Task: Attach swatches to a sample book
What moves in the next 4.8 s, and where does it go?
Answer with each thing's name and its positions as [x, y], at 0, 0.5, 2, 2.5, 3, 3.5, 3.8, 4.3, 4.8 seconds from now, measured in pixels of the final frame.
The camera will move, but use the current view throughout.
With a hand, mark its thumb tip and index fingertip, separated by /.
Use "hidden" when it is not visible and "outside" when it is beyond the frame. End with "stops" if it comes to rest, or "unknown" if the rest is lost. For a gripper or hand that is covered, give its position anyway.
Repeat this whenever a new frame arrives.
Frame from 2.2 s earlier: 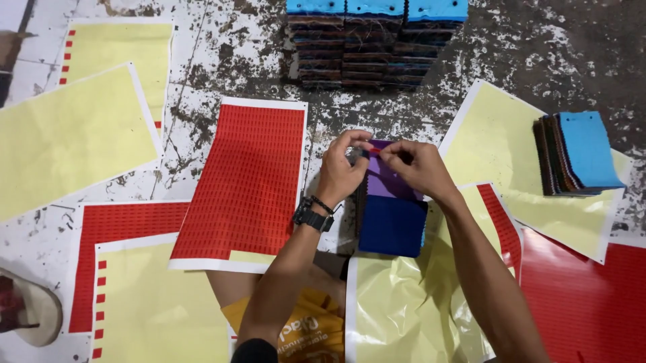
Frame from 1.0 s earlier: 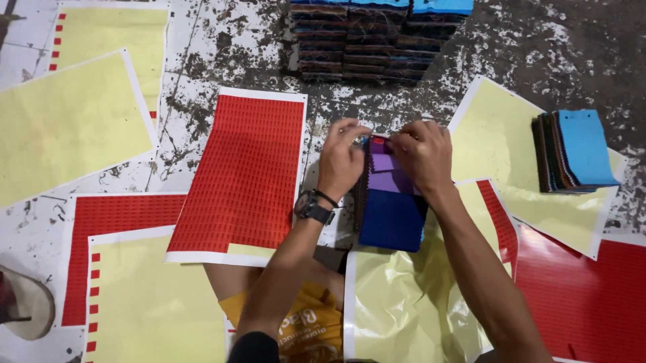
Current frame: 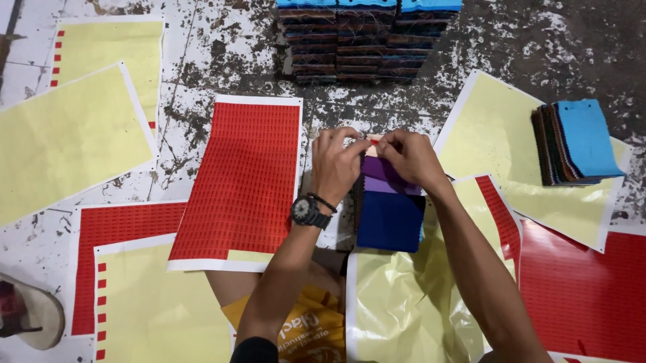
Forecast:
small red sticker: hidden hidden hidden hidden [377, 159] [375, 142] stops
left hand: [352, 149]/[367, 146] [353, 148]/[367, 143] [360, 148]/[373, 146] [347, 139]/[355, 125] [371, 130]/[375, 122] [360, 146]/[371, 146] [360, 146]/[371, 149] [344, 138]/[349, 128] [349, 138]/[352, 129]
right hand: [380, 147]/[379, 145] [387, 144]/[386, 138] [381, 148]/[380, 145] [386, 155]/[388, 153] [382, 162]/[381, 160] [381, 145]/[378, 144] [388, 145]/[387, 134] [390, 138]/[391, 142] [390, 140]/[390, 145]

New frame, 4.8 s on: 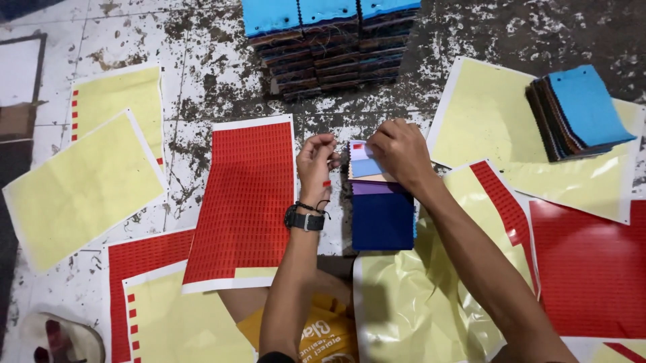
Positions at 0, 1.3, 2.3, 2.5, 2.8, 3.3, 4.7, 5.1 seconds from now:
small red sticker: [327, 184] [361, 147] [357, 148] [357, 148] hidden hidden hidden hidden
left hand: [331, 146]/[332, 137] [333, 139]/[335, 130] [349, 149]/[340, 135] [342, 143]/[344, 132] [348, 148]/[364, 151] [348, 145]/[357, 160] [360, 161]/[367, 148] [455, 202]/[473, 194]
right hand: [374, 141]/[373, 146] [370, 152]/[367, 149] [374, 144]/[373, 146] [374, 144]/[377, 147] [381, 197]/[382, 188] [381, 170]/[365, 148] [387, 259]/[384, 243] [498, 239]/[504, 221]

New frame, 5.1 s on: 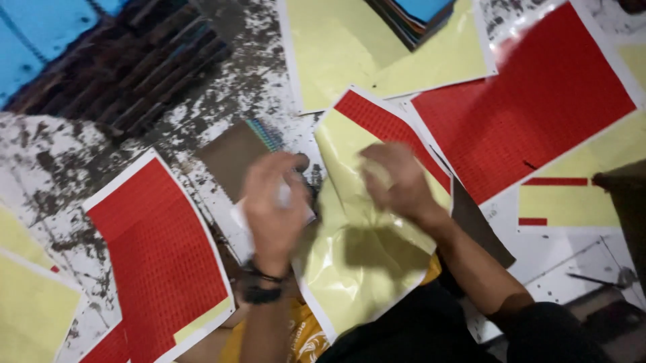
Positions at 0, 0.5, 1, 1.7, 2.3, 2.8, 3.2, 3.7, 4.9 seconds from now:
crumpled yellow sheet with red stickers: [371, 212] [366, 208] [364, 208] stops
small red sticker: hidden hidden hidden [415, 178] [391, 156] [382, 160] [387, 156] [387, 154] [366, 146]
small red sticker: hidden hidden hidden hidden [412, 178] [394, 166] hidden hidden [384, 162]
left hand: [293, 175]/[301, 160] [412, 201]/[400, 158] [412, 199]/[420, 182] [415, 178]/[410, 180] [413, 182]/[389, 156] [400, 181]/[380, 160] [398, 179]/[379, 158] [406, 178]/[381, 153] [395, 175]/[377, 159]
right hand: [366, 173]/[362, 155] [413, 171]/[424, 152] [420, 178]/[426, 163] [419, 178]/[428, 162] [414, 186]/[415, 176] [402, 167]/[407, 166] [402, 167]/[413, 158] [415, 175]/[411, 178] [401, 162]/[408, 153]

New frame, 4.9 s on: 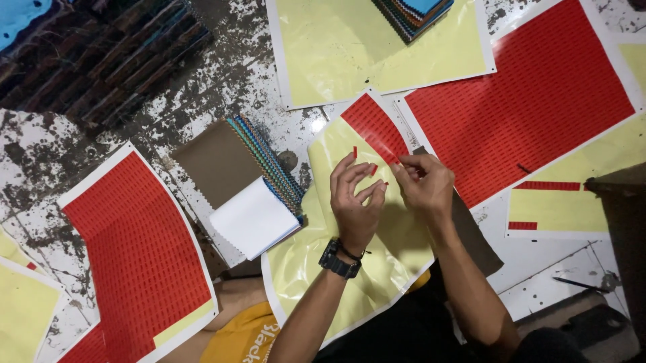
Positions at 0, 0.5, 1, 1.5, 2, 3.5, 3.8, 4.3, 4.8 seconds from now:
fabric swatch book: [238, 189] [238, 189] [238, 189] [238, 189] [238, 189] [242, 192] [243, 191] [233, 202] [237, 197]
crumpled yellow sheet with red stickers: [348, 212] [358, 210] [353, 213] [357, 223] stops
small red sticker: [355, 151] [342, 152] [344, 155] [318, 156] hidden hidden hidden hidden hidden
small red sticker: [373, 169] [366, 164] [361, 171] [346, 162] hidden hidden hidden hidden hidden
small red sticker: [385, 185] [378, 179] [372, 182] [358, 174] [214, 224] hidden hidden hidden hidden
small red sticker: hidden hidden [360, 219] [343, 216] hidden hidden hidden hidden hidden
left hand: [385, 183]/[366, 166] [354, 176]/[343, 157] [343, 181]/[340, 162] [316, 180]/[316, 158] [176, 237]/[210, 227] [180, 183]/[177, 171] [179, 183]/[171, 167] [168, 195]/[148, 168] [173, 188]/[158, 165]
right hand: [392, 167]/[400, 159] [379, 202]/[386, 197] [389, 163]/[397, 155] [358, 226]/[367, 218] [234, 220]/[227, 210] [201, 160]/[194, 145] [195, 151]/[189, 149] [180, 179]/[177, 172] [187, 168]/[187, 165]

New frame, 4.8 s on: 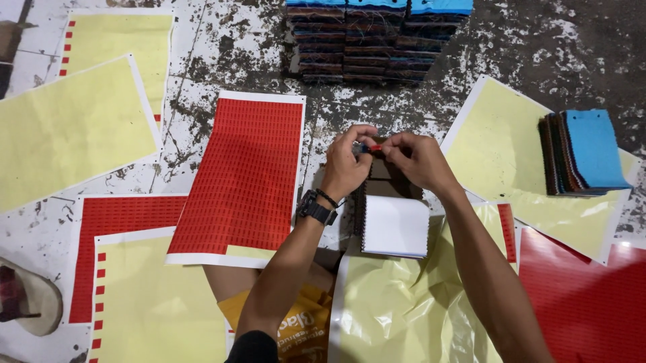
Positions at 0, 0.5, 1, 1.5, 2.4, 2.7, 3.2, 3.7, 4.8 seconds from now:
left hand: [362, 155]/[376, 134] [360, 151]/[373, 146] [358, 152]/[370, 141] [360, 153]/[373, 134] [363, 147]/[374, 145] [355, 149]/[370, 142] [361, 147]/[366, 126] [353, 149]/[367, 144] [364, 131]/[373, 125]
right hand: [385, 151]/[384, 148] [386, 147]/[386, 147] [390, 145]/[391, 140] [384, 157]/[383, 151] [381, 149]/[383, 148] [389, 149]/[391, 144] [385, 161]/[382, 157] [385, 151]/[385, 150] [382, 168]/[379, 160]

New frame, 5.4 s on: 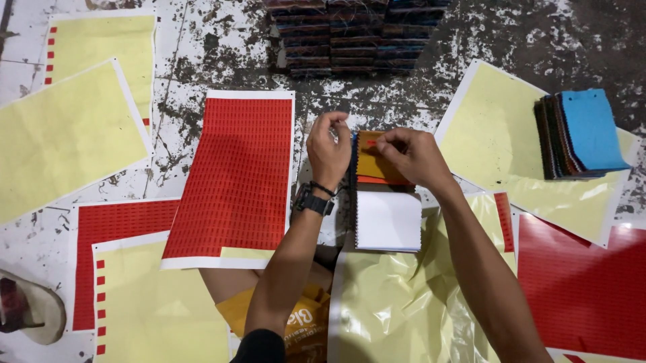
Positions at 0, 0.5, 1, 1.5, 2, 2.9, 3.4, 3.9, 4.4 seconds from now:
left hand: [337, 122]/[346, 117] [356, 143]/[363, 143] [356, 145]/[362, 141] [344, 144]/[356, 140] [338, 146]/[350, 140] [374, 114]/[383, 111] [348, 127]/[350, 113] [363, 140]/[360, 125] [356, 137]/[353, 123]
right hand: [378, 150]/[377, 145] [369, 143]/[369, 140] [380, 144]/[384, 138] [375, 143]/[380, 140] [374, 144]/[382, 141] [373, 164]/[370, 159] [380, 146]/[374, 145] [373, 149]/[370, 146] [382, 143]/[383, 139]

